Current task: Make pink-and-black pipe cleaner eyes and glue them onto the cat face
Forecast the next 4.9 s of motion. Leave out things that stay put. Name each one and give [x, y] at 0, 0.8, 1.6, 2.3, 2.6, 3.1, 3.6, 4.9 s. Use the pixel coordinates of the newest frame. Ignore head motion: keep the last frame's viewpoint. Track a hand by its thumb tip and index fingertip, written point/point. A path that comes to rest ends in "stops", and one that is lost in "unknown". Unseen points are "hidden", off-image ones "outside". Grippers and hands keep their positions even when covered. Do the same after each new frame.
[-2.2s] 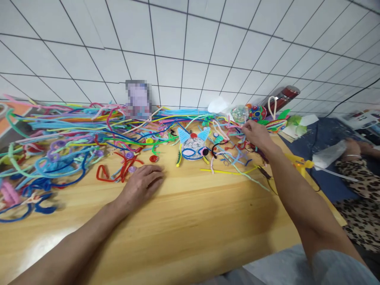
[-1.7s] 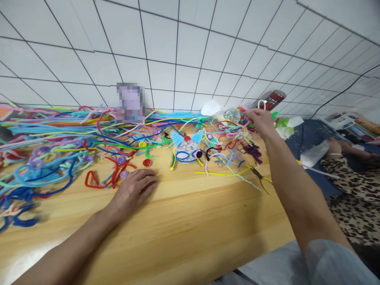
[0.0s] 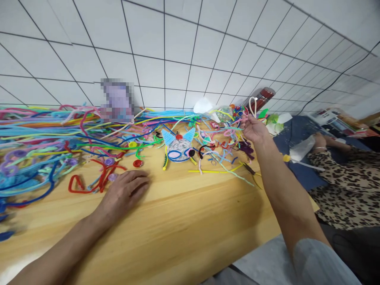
pink pipe cleaner: [239, 122] [236, 126] [224, 130] [242, 117] [249, 115] [245, 110] [236, 117] [207, 162]
tangle of multicolored pipe cleaners: [224, 138] [224, 138] [224, 138] [229, 131] [233, 128] [234, 129] [228, 130] [229, 135]
left hand: [147, 185]/[150, 182] [147, 185]/[150, 181] [147, 184]/[150, 181] [147, 184]/[150, 181] [147, 184]/[150, 181] [147, 185]/[150, 181] [147, 184]/[151, 181] [176, 196]/[178, 197]
right hand: [244, 112]/[245, 116] [241, 114]/[241, 123] [209, 140]/[208, 140] [255, 105]/[255, 105] [255, 102]/[260, 103] [261, 93]/[262, 93] [239, 108]/[241, 110] [208, 173]/[201, 174]

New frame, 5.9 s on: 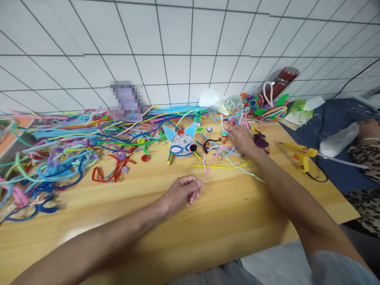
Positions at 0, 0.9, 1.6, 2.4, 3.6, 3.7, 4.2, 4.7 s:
pink pipe cleaner: [206, 172] [186, 180] [178, 167] [187, 155] [183, 190] [182, 193] [167, 187] [171, 185]
left hand: [205, 182]/[201, 189] [172, 194]/[169, 202] [160, 175]/[159, 184] [175, 164]/[173, 174] [178, 210]/[178, 208] [177, 209]/[176, 206] [162, 190]/[165, 191] [163, 191]/[164, 194]
right hand: [228, 133]/[226, 133] [204, 169]/[203, 172] [203, 162]/[201, 168] [209, 160]/[206, 161] [189, 188]/[186, 185] [185, 192]/[181, 188] [170, 186]/[174, 193] [176, 180]/[173, 178]

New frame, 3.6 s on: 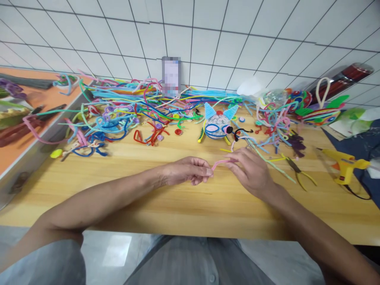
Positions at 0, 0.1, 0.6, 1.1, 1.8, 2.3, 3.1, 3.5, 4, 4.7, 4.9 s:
pink pipe cleaner: [220, 162] [218, 165] [202, 158] [206, 157] [206, 161] [206, 163] [194, 144] [197, 152] [204, 153] [204, 148] [206, 146]
left hand: [217, 175]/[211, 177] [216, 174]/[209, 175] [199, 158]/[199, 161] [199, 159]/[197, 164] [201, 164]/[198, 169] [200, 165]/[198, 168] [188, 141]/[191, 149] [194, 152]/[191, 157] [204, 158]/[194, 159] [205, 150]/[200, 151] [208, 145]/[203, 148]
right hand: [225, 162]/[220, 160] [220, 165]/[215, 161] [206, 157]/[207, 165] [211, 154]/[207, 152] [210, 167]/[206, 163] [206, 163]/[202, 166] [201, 146]/[200, 151] [203, 151]/[201, 158] [214, 153]/[210, 161] [213, 150]/[212, 160] [214, 147]/[212, 157]

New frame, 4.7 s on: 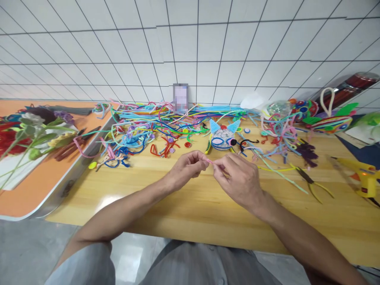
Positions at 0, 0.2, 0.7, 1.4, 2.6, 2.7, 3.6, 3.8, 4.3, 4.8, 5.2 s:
pink pipe cleaner: [209, 161] [211, 159] [210, 163] [214, 157] [214, 160] [215, 159] [218, 155] [217, 159] [215, 153] [214, 157] [218, 153]
left hand: [210, 163]/[207, 163] [212, 159]/[209, 161] [209, 165]/[206, 167] [214, 154]/[213, 159] [217, 158]/[211, 162] [217, 154]/[211, 160] [219, 152]/[217, 156] [218, 158]/[213, 159] [215, 148]/[214, 153] [218, 155]/[212, 158] [220, 152]/[217, 153]
right hand: [217, 162]/[217, 171] [218, 160]/[217, 169] [217, 162]/[215, 167] [221, 158]/[220, 166] [218, 161]/[219, 169] [218, 159]/[219, 167] [219, 157]/[222, 165] [218, 159]/[220, 167] [217, 156]/[220, 162] [216, 158]/[218, 164] [219, 156]/[222, 163]

